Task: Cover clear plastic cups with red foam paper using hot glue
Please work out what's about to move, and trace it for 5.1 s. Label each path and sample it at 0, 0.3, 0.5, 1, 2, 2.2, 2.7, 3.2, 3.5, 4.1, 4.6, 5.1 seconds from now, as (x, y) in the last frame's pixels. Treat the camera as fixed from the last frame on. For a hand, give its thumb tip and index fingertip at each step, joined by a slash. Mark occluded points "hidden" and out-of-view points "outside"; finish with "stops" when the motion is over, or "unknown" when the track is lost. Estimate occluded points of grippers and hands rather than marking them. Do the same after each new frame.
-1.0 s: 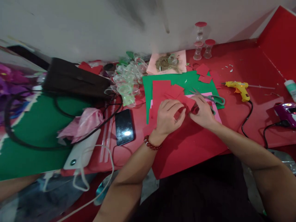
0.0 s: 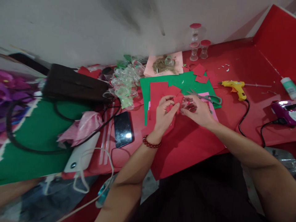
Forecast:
small clear cup with greenish rim: (169, 62) (169, 62) (169, 62) (169, 62) (162, 63) (160, 62) (163, 62) (164, 61) (169, 55) (196, 73) (190, 95) (186, 97)
left hand: (178, 103)/(176, 108) (178, 103)/(176, 108) (178, 104)/(178, 107) (178, 104)/(179, 108) (179, 104)/(180, 108) (179, 104)/(181, 108) (179, 104)/(181, 108) (179, 103)/(180, 107) (179, 103)/(181, 106) (176, 99)/(177, 103) (179, 101)/(179, 103) (181, 100)/(182, 103)
right hand: (181, 109)/(182, 100) (181, 109)/(182, 99) (184, 94)/(185, 89) (167, 63)/(166, 59) (163, 63)/(159, 62) (163, 64)/(157, 63) (165, 63)/(162, 61) (166, 64)/(165, 62) (169, 58)/(169, 58) (192, 81)/(192, 71) (192, 102)/(186, 92) (185, 103)/(184, 99)

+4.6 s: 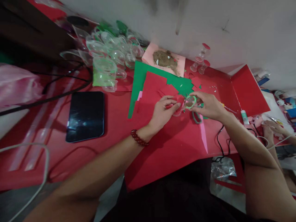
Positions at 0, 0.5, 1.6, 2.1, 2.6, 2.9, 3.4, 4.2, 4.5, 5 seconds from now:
small clear cup with greenish rim: (191, 102) (187, 102) (189, 100) (183, 103) (192, 95) (182, 66) (172, 63) stops
right hand: (190, 109)/(187, 98) (184, 107)/(184, 104) (189, 106)/(185, 97) (181, 106)/(185, 106) (190, 103)/(190, 93) (175, 71)/(178, 64) (191, 85)/(188, 82) (184, 110)/(181, 109) (181, 105)/(180, 109) (189, 102)/(187, 107)

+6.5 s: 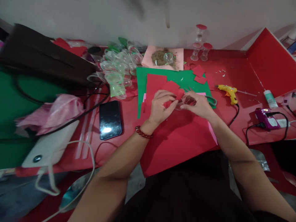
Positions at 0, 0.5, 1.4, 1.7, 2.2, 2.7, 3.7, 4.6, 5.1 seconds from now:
right hand: (178, 106)/(183, 102) (183, 96)/(185, 97) (184, 99)/(182, 101) (185, 99)/(185, 106) (188, 98)/(184, 101) (186, 99)/(185, 103) (185, 100)/(184, 103) (187, 93)/(189, 94) (185, 93)/(184, 99)

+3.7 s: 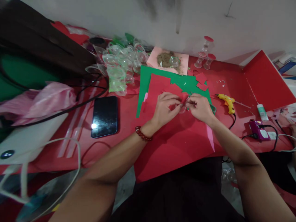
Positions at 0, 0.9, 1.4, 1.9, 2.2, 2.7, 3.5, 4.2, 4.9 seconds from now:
right hand: (187, 104)/(186, 108) (190, 98)/(192, 99) (187, 98)/(186, 103) (186, 100)/(186, 105) (187, 97)/(186, 103) (187, 98)/(186, 102) (193, 101)/(185, 103) (192, 92)/(192, 97) (187, 92)/(188, 98)

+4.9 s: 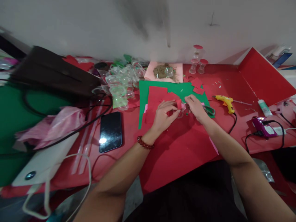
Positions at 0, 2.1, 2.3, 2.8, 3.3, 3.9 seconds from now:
yellow hot glue gun: (226, 101) (208, 107) (206, 108) (206, 109) (203, 109) (203, 107)
right hand: (184, 98)/(186, 103) (206, 116)/(209, 110) (204, 116)/(205, 108) (201, 116)/(202, 113) stops

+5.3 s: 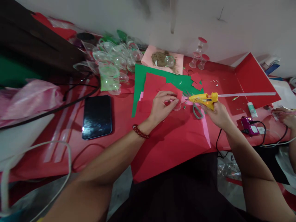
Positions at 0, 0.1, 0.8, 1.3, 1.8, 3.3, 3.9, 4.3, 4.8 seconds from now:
yellow hot glue gun: (205, 99) (204, 99) (201, 93) (201, 93) (203, 95) (204, 98) (218, 93) (218, 98) (221, 99)
left hand: (179, 99)/(178, 103) (179, 99)/(178, 102) (177, 101)/(176, 102) (176, 101)/(176, 102) (176, 101)/(176, 102) (177, 100)/(176, 102) (179, 101)/(179, 101) (182, 108)/(184, 100) (183, 112)/(170, 86)
right hand: (199, 105)/(201, 107) (199, 105)/(200, 106) (194, 98)/(195, 97) (194, 99)/(198, 100) (196, 102)/(200, 103) (198, 104)/(202, 107) (212, 97)/(216, 98) (220, 100)/(222, 100) (194, 111)/(183, 90)

